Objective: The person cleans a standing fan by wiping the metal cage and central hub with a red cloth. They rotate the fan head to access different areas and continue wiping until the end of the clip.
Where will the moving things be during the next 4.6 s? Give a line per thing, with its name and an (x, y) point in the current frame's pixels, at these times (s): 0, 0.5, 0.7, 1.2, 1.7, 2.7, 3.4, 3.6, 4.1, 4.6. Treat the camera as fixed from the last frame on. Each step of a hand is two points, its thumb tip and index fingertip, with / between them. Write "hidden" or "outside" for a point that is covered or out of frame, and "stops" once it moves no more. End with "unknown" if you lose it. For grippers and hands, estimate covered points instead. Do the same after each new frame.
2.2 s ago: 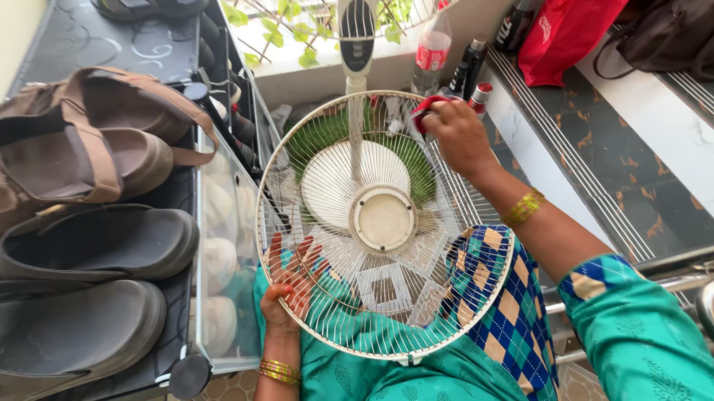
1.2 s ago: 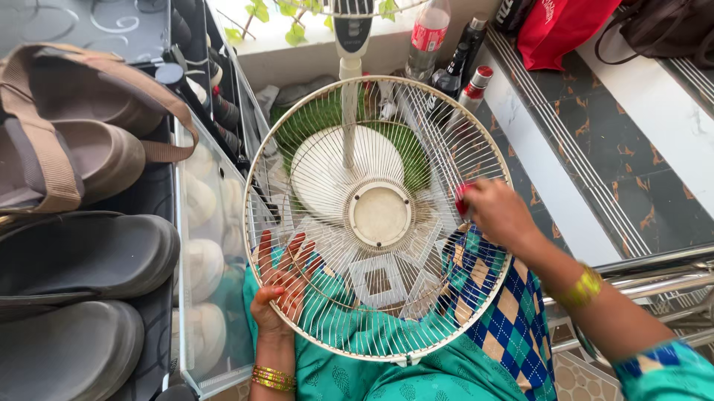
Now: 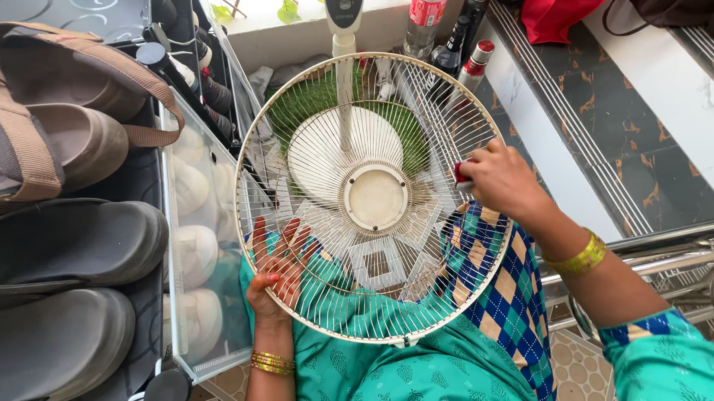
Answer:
red patterned cloth: (462, 176) (469, 249) (477, 235) (463, 266) (467, 260) (432, 308) (303, 312) (298, 314) (413, 310) (436, 231)
right hand: (475, 186)/(466, 175) (482, 260)/(480, 251) (490, 243)/(481, 236) (474, 281)/(456, 270) (477, 280)/(461, 272) (456, 318)/(432, 310) (315, 328)/(302, 312) (312, 332)/(300, 318) (425, 315)/(411, 303) (448, 247)/(444, 228)

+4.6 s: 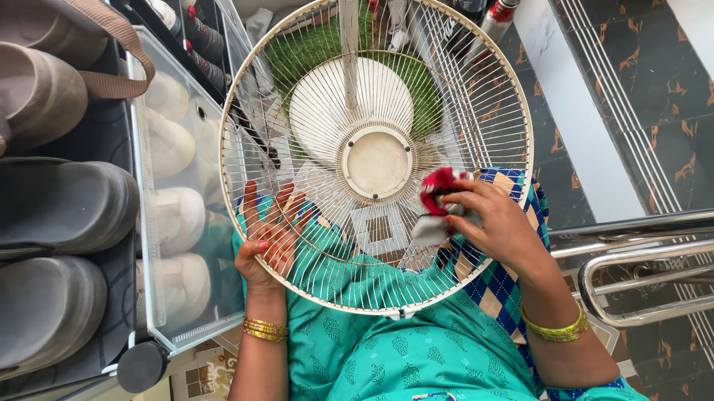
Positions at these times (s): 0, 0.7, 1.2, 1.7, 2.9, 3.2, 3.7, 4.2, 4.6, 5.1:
red patterned cloth: (438, 200) (360, 252) (361, 271) (342, 272) (452, 263) (416, 244) (408, 234) (415, 239) (340, 282) (239, 169)
left hand: (264, 242)/(253, 178) (258, 247)/(245, 180) (260, 243)/(251, 193) (254, 244)/(241, 178) (254, 245)/(242, 181) (257, 243)/(245, 181) (257, 241)/(245, 179) (256, 244)/(246, 180) (253, 242)/(244, 180) (249, 233)/(258, 193)
right hand: (450, 219)/(447, 198) (366, 285)/(347, 263) (384, 292)/(363, 287) (347, 289)/(334, 280) (468, 257)/(446, 256) (423, 223)/(418, 203) (418, 251)/(409, 219) (434, 254)/(410, 231) (347, 292)/(329, 273) (244, 167)/(241, 142)

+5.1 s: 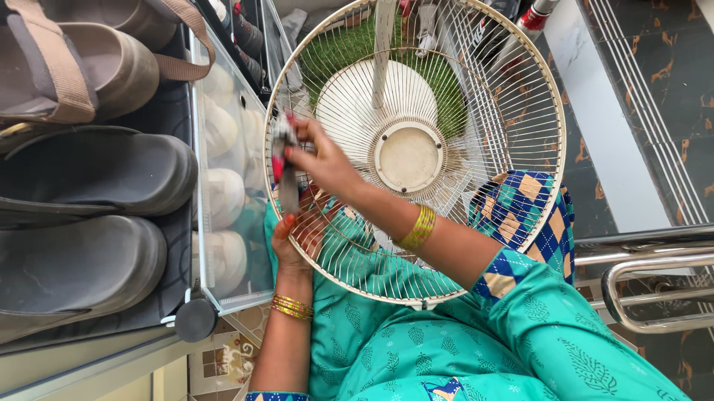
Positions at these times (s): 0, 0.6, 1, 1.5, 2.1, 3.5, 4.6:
red patterned cloth: (283, 156) (305, 226) (337, 66) (356, 38) (291, 150) (352, 261) (379, 225)
left hand: (288, 217)/(297, 182) (288, 214)/(302, 189) (294, 220)/(291, 168) (302, 226)/(295, 167) (281, 215)/(299, 183) (294, 222)/(290, 169) (295, 218)/(291, 169)
right hand: (289, 154)/(287, 131) (298, 220)/(287, 204) (345, 77)/(355, 56) (345, 62)/(357, 36) (305, 189)/(290, 168) (376, 272)/(357, 251) (397, 204)/(392, 207)

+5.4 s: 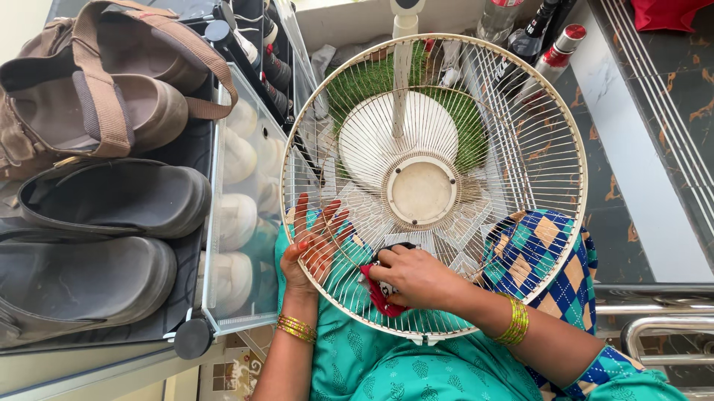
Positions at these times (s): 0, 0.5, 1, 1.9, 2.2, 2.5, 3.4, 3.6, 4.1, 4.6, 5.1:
red patterned cloth: (385, 285) (366, 268) (359, 102) (316, 239) (315, 130) (386, 75) (347, 98) (412, 77) (413, 68) (410, 69) (485, 90)
left hand: (304, 244)/(306, 193) (305, 244)/(308, 192) (310, 249)/(312, 192) (297, 229)/(316, 196) (309, 245)/(313, 197) (314, 246)/(316, 193) (309, 251)/(311, 193) stops
right hand: (391, 302)/(376, 277) (375, 277)/(371, 267) (364, 112)/(359, 97) (325, 251)/(318, 245) (321, 138)/(318, 132) (380, 82)/(390, 73) (348, 112)/(348, 106) (412, 90)/(414, 85) (416, 84)/(413, 74) (410, 87)/(402, 83) (490, 109)/(487, 103)

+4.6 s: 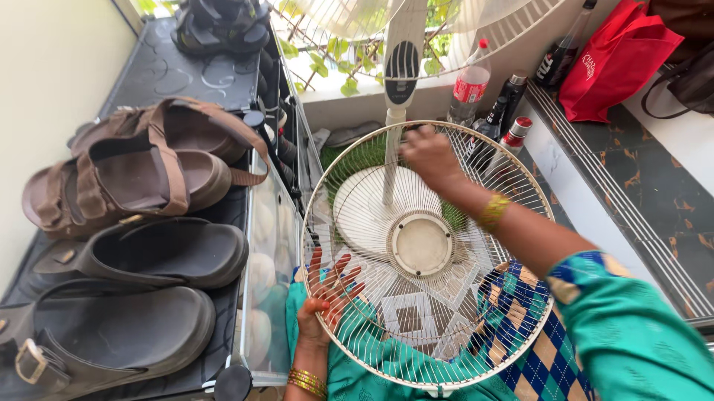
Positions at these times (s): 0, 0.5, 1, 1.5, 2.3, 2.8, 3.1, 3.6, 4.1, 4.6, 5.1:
red patterned cloth: (411, 141) (475, 159) (441, 154) (508, 242) (465, 241) (481, 262) (476, 223) (410, 172) (337, 245) (446, 159) (362, 223)
left hand: (325, 306)/(321, 249) (330, 305)/(327, 249) (327, 310)/(322, 251) (328, 310)/(320, 255) (328, 309)/(321, 254) (329, 309)/(323, 253) (329, 309)/(324, 252) (332, 311)/(326, 251) (328, 305)/(332, 286) (334, 308)/(330, 249) (333, 305)/(328, 247)
right hand: (411, 156)/(404, 153) (480, 173)/(477, 169) (448, 165)/(445, 160) (510, 251)/(510, 248) (467, 256)/(468, 230) (493, 272)/(482, 254) (480, 237)/(484, 215) (412, 175)/(416, 165) (353, 256)/(337, 246) (450, 166)/(450, 160) (373, 225)/(359, 222)

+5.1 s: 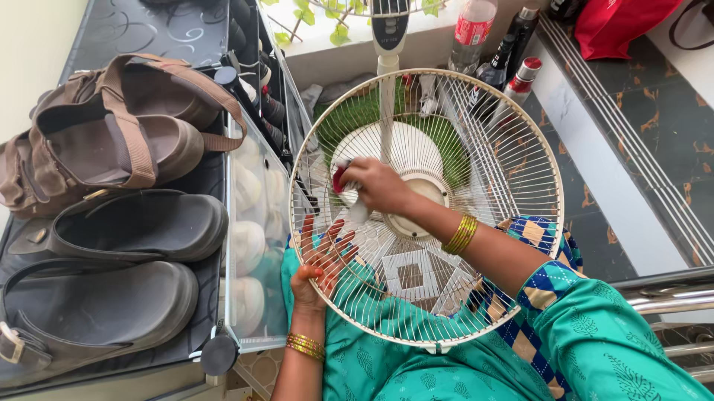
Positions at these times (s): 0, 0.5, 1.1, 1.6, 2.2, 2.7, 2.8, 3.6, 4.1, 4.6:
red patterned cloth: (347, 187) (332, 190) (354, 273) (369, 141) (370, 185) (388, 114) (366, 122) (345, 167) (404, 107) (320, 183)
right hand: (359, 189)/(344, 186) (349, 194)/(331, 186) (372, 267)/(354, 270) (383, 146)/(372, 141) (369, 191)/(369, 192) (407, 129)/(393, 110) (384, 140)/(365, 122) (345, 172)/(343, 171) (419, 123)/(404, 100) (348, 188)/(319, 182)

